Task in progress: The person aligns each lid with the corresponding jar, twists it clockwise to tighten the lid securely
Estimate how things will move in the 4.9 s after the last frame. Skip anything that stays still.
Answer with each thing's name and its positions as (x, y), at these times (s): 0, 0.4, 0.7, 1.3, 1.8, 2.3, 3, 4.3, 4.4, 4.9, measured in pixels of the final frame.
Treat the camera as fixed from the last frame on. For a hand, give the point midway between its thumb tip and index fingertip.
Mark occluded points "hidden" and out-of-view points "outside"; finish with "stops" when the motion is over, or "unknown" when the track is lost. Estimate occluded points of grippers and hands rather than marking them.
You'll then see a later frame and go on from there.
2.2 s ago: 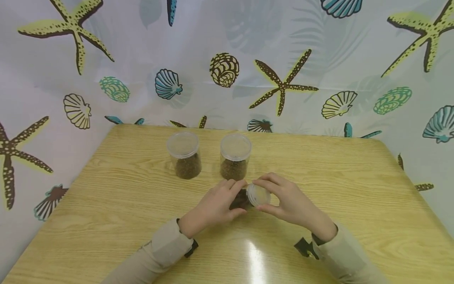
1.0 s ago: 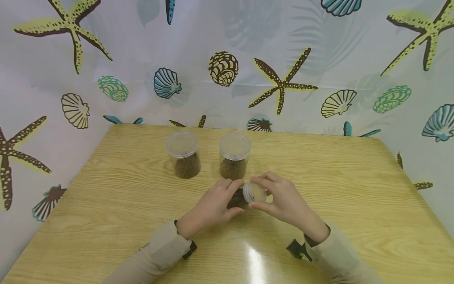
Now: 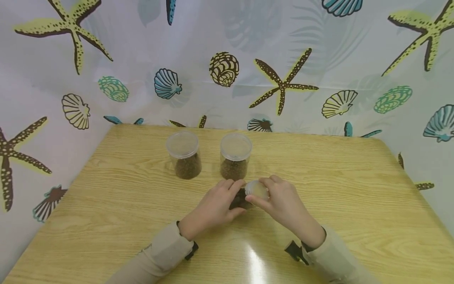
right hand: (252, 188) (256, 187) (258, 192) (257, 194) (258, 194) (257, 194) (258, 197) (255, 194) stops

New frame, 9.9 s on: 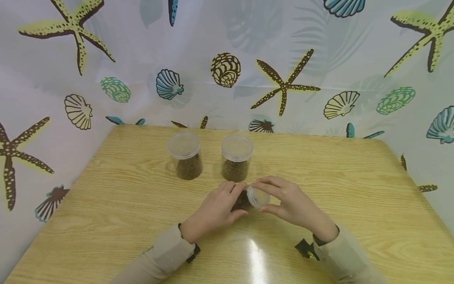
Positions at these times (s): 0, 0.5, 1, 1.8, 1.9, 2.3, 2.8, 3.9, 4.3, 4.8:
small clear jar with dark contents: (243, 200) (243, 200) (245, 201) (247, 207) (248, 207) (251, 200) (258, 197) (275, 187) (279, 182) (284, 177)
small clear round lid: (259, 196) (259, 196) (258, 196) (249, 196) (250, 196) (253, 190) (261, 186) (278, 175) (283, 170) (288, 165)
left hand: (247, 196) (248, 196) (248, 198) (247, 201) (247, 201) (250, 198) (257, 194) (272, 185) (275, 180) (280, 174)
right hand: (257, 195) (256, 195) (265, 192) (293, 199) (294, 199) (296, 198) (298, 199) (300, 202) stops

